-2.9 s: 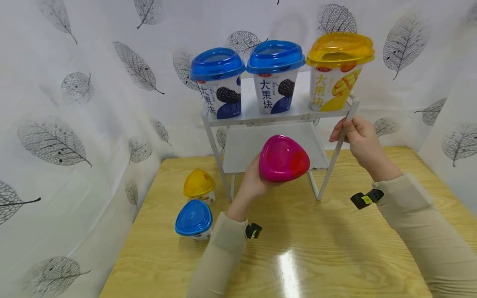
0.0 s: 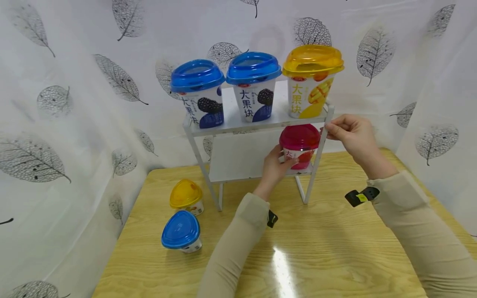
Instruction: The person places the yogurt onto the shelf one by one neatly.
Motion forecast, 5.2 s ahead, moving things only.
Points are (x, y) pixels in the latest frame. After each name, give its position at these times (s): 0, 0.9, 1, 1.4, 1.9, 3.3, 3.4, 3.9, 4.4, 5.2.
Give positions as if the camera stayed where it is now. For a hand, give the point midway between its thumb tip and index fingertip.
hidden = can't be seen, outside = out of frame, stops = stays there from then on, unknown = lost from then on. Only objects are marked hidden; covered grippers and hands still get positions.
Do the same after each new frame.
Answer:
left hand: (292, 150) (250, 178) (241, 184) (200, 203) (179, 218) (182, 220) (183, 221) (185, 221) (189, 217) (184, 220)

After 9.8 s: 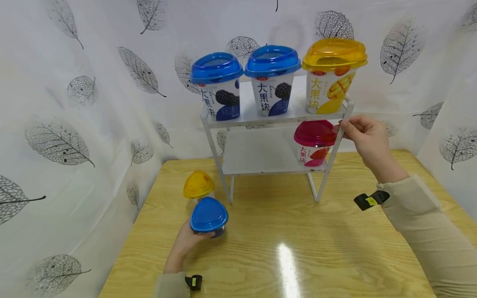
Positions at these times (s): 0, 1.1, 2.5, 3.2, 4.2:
yogurt cup with blue lid: (209, 218) (254, 168) (270, 146) stops
left hand: (208, 220) (252, 171) (264, 148) (267, 147) (257, 162)

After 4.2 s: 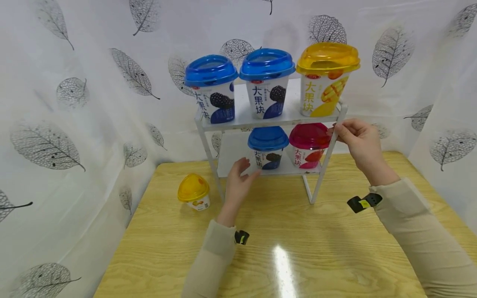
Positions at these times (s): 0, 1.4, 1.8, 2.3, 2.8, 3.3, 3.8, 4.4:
yogurt cup with yellow lid: (195, 192) (195, 191) (195, 192) (196, 197) (199, 200) stops
left hand: (252, 165) (197, 183) (196, 184) (195, 185) (202, 188) (201, 187) (205, 193) (195, 193)

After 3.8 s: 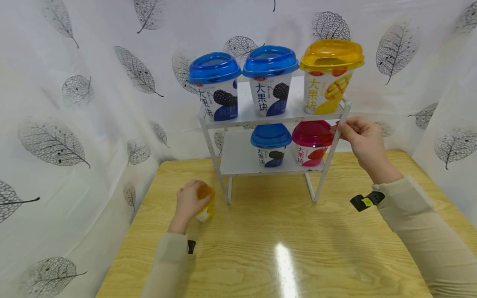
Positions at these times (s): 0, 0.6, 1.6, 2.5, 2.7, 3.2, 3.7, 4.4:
yogurt cup with yellow lid: (202, 201) (201, 200) (202, 201) (224, 203) (229, 194) (230, 163) (236, 155) (235, 151)
left hand: (208, 190) (197, 190) (198, 207) (218, 207) (224, 200) (225, 171) (231, 161) (230, 159)

